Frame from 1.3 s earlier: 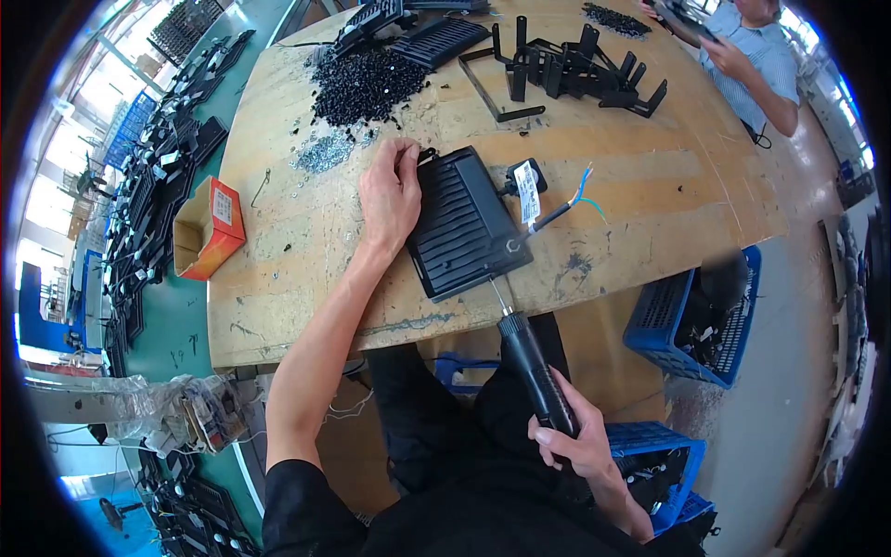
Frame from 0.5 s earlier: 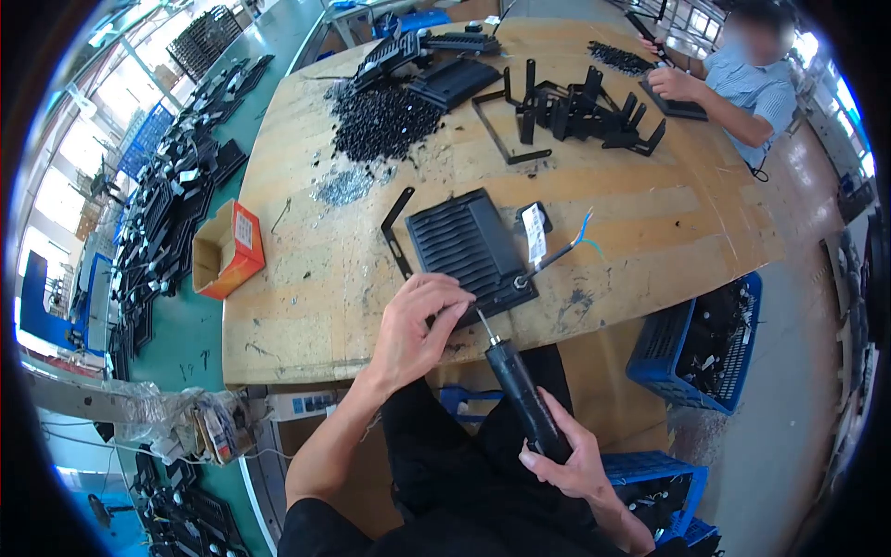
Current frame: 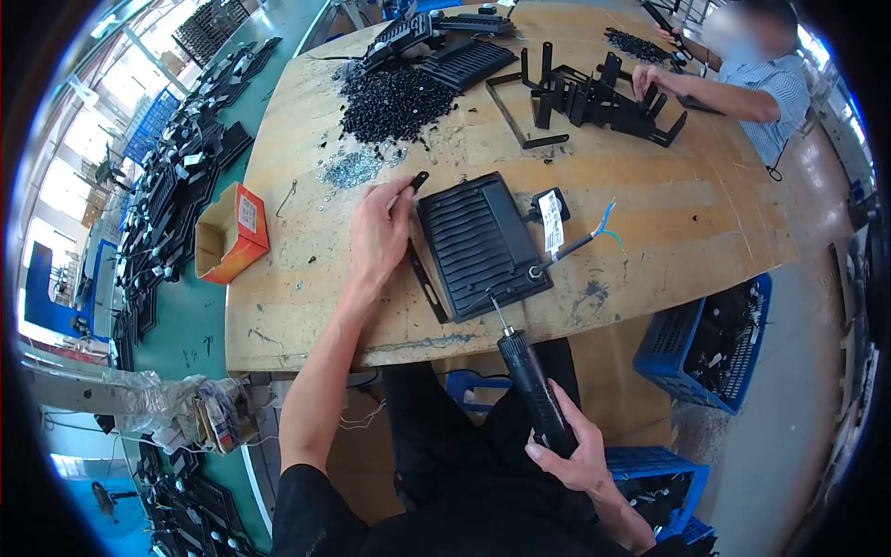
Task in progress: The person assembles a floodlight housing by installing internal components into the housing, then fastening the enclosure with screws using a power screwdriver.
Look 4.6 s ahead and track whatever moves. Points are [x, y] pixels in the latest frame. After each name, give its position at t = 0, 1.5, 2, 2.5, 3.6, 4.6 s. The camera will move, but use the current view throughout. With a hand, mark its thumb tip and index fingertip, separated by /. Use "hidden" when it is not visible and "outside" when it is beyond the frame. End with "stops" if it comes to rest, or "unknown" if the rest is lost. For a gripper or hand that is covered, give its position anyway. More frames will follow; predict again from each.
black power screwdriver: [535, 390] [549, 394] [611, 404] [609, 377] [587, 330] [503, 451]
black finned floodlight housing: [480, 244] [493, 248] [489, 259] [504, 274] [506, 249] [506, 249]
black U-shaped metal bracket: [418, 267] [446, 285] [443, 286] [524, 317] [558, 245] [558, 245]
left hand: [405, 191]/[407, 182] [493, 219]/[505, 192] [499, 230]/[509, 193] [485, 260]/[463, 235] [421, 159]/[425, 156] [402, 364]/[420, 375]
right hand: [531, 449]/[551, 382] [563, 436]/[541, 397] [608, 455]/[613, 395] [602, 431]/[611, 371] [575, 379]/[584, 346] [509, 513]/[518, 440]

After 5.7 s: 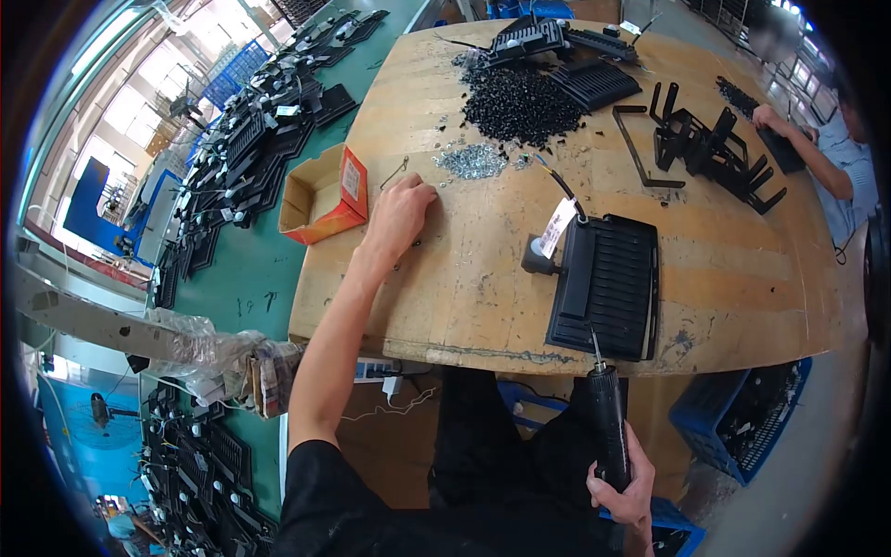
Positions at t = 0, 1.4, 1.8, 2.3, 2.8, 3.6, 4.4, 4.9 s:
black power screwdriver: [608, 422] [638, 442] [637, 440] [638, 436] [629, 437] [628, 439] [700, 431] [659, 399]
black finned floodlight housing: [603, 285] [603, 285] [603, 285] [620, 288] [620, 288] [619, 287] [623, 288] [255, 507]
black U-shaped metal bracket: [654, 292] [654, 292] [654, 292] [671, 304] [671, 299] [670, 300] hidden hidden
left hand: [428, 197]/[430, 193] [636, 346]/[642, 340] [631, 348]/[641, 341] [680, 263]/[672, 230] [670, 255]/[665, 233] [670, 256]/[668, 236] [639, 377]/[653, 343] outside
right hand: [593, 482]/[615, 421] [624, 497]/[642, 440] [623, 496]/[642, 439] [618, 486]/[655, 426] [606, 487]/[646, 431] [625, 490]/[620, 441] [698, 461]/[670, 469] [666, 422]/[642, 438]

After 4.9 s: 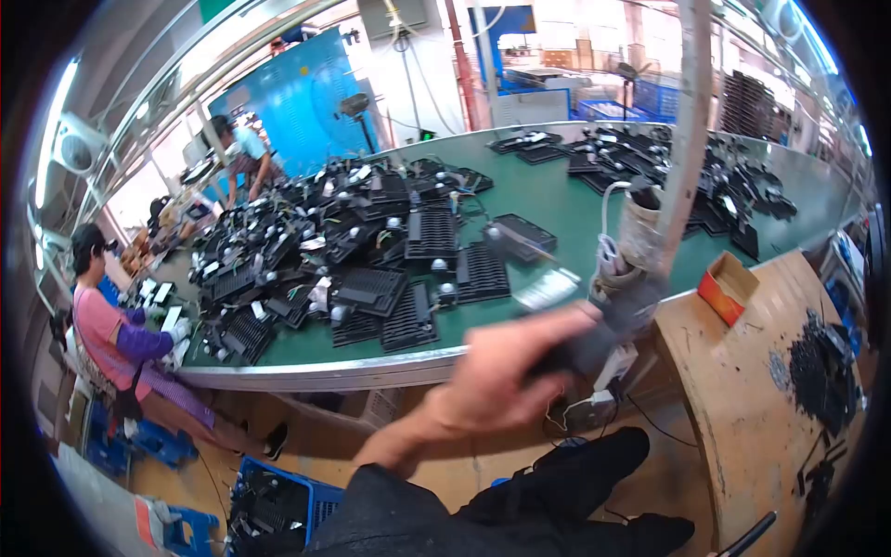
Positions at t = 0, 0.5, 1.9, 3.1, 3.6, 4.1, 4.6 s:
black power screwdriver: [749, 535] [759, 498] [787, 524] [790, 523] [788, 524] [784, 526] [799, 502]
black finned floodlight housing: hidden hidden hidden [857, 360] hidden [837, 438] [837, 438]
left hand: [562, 374]/[587, 313] [324, 193]/[322, 182] [834, 366]/[850, 341] unknown
right hand: [735, 552]/[715, 554] [750, 503]/[741, 513] [774, 527]/[781, 529] [780, 519]/[783, 522] [781, 520]/[782, 527] [773, 524]/[780, 528] [789, 503]/[785, 507]

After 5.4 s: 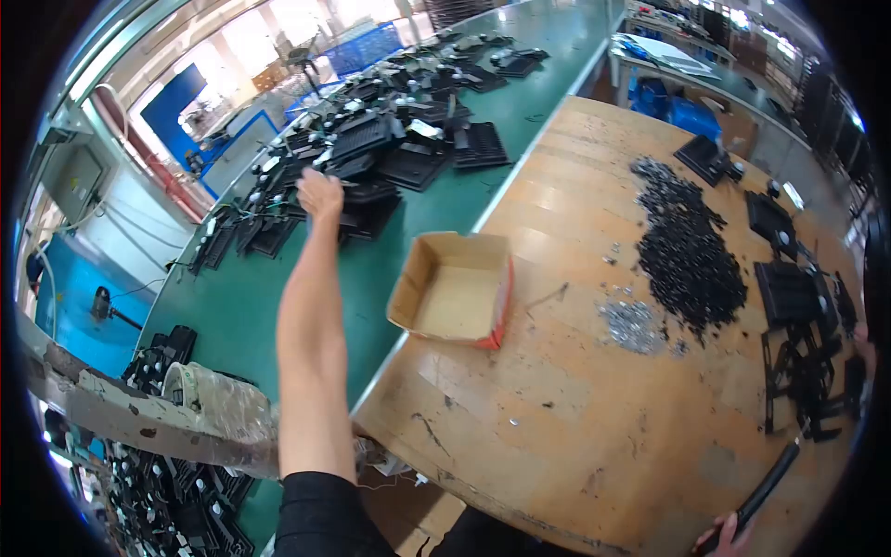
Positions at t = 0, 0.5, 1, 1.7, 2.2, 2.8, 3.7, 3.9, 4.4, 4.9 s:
black power screwdriver: [760, 494] [768, 507] [777, 536] [778, 528] [776, 523] [773, 526] outside outside outside outside
black finned floodlight housing: [355, 202] [468, 118] [698, 495] [677, 496] stops
black U-shaped metal bracket: [767, 383] [767, 383] [767, 383] [767, 383] [769, 393] [637, 483] [646, 484] stops
left hand: [330, 175]/[312, 177] [464, 38]/outside [738, 503]/[758, 498] [653, 554]/[697, 521] [775, 408]/[765, 395] [615, 534]/[626, 507] [739, 452]/[740, 449] [760, 435]/[768, 429] outside outside
right hand: [736, 512]/[730, 512] [746, 526]/[749, 519] [752, 550]/[767, 532] [750, 546]/[769, 526] [752, 540]/[774, 517] [747, 541]/[765, 522] outside outside outside outside

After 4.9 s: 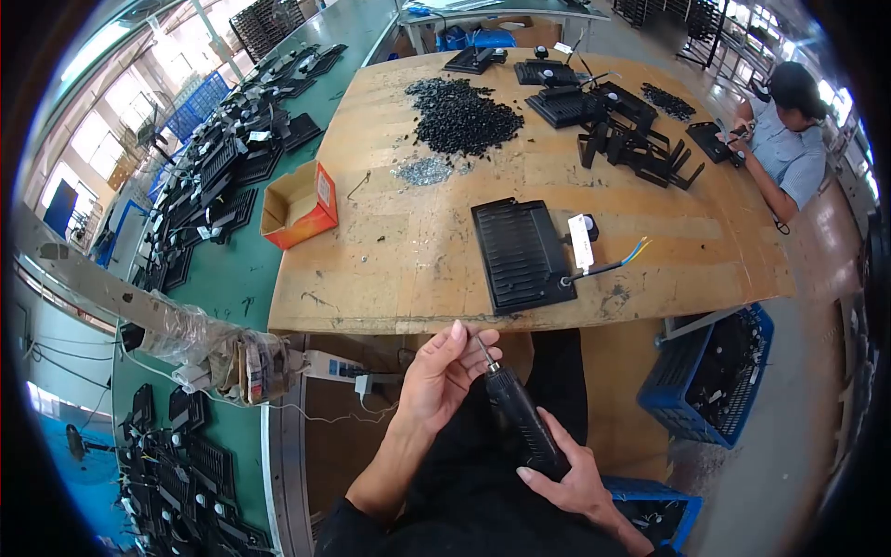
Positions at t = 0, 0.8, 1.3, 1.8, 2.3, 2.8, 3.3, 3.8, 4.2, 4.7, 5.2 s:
black power screwdriver: [523, 421] [516, 385] [554, 393] [565, 387] [556, 383] [550, 384] [550, 385] [560, 386] [560, 383] [563, 379] [568, 380]
black U-shaped metal bracket: [482, 259] [482, 259] [482, 259] [488, 276] [485, 204] [485, 204] [476, 264] [488, 269] [491, 275] stops
left hand: [451, 328]/[476, 330] [457, 279]/[480, 282] [393, 195]/[398, 195] [504, 201]/[504, 198] [521, 243]/[525, 239] [521, 288]/[525, 286] [477, 190]/[477, 180] [511, 195]/[511, 189] [536, 213]/[536, 193] [546, 234]/[552, 217] [546, 233]/[553, 218]
right hand: [520, 475]/[541, 411] [510, 436]/[526, 381] [544, 438]/[567, 390] [554, 431]/[572, 385] [551, 431]/[565, 384] [545, 433]/[560, 384] [542, 430]/[559, 383] [552, 430]/[569, 387] [546, 424]/[575, 373] [559, 423]/[566, 385] [593, 408]/[552, 390]

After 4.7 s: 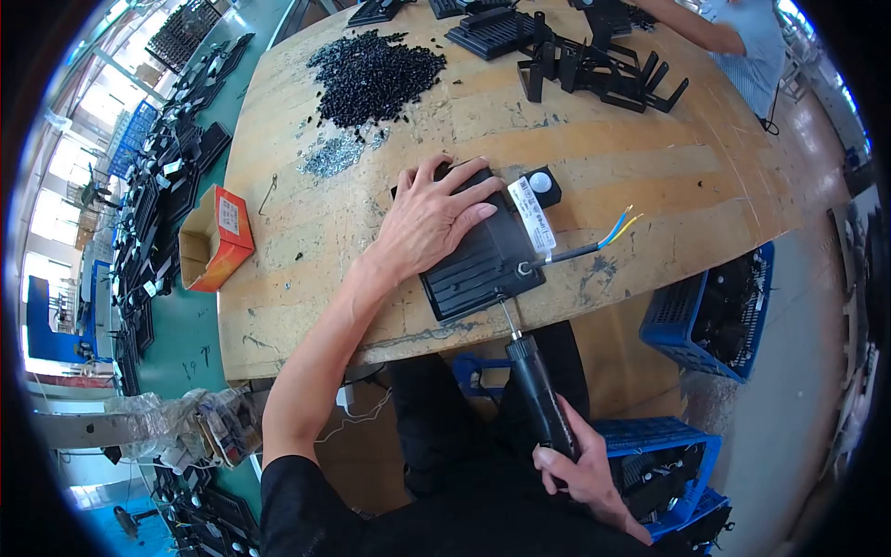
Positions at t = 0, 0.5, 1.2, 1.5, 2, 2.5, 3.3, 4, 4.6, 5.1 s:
black power screwdriver: [542, 394] [548, 396] [605, 391] [592, 351] [586, 337] [587, 344] [510, 432] [565, 385] [578, 367] [580, 345]
black finned floodlight housing: [473, 248] [473, 245] [469, 282] [485, 222] [498, 213] stops
black U-shaped metal bracket: [426, 290] [425, 287] [430, 323] [532, 232] [555, 207] stops
left hand: [489, 211]/[494, 183] [489, 211]/[495, 185] [479, 257]/[468, 213] [453, 217]/[426, 209] [357, 141]/[360, 143] [331, 125]/[337, 118] [415, 356]/[423, 356] [490, 324]/[483, 287] [349, 86]/[334, 80] [424, 74]/[405, 65]
right hand: [541, 454]/[548, 395] [580, 434]/[531, 406] [604, 454]/[602, 392] [588, 407]/[592, 351] [575, 391]/[579, 346] [573, 397]/[588, 346] [516, 493]/[519, 421] [554, 450]/[575, 376] [570, 427]/[591, 357] [566, 408]/[589, 340]

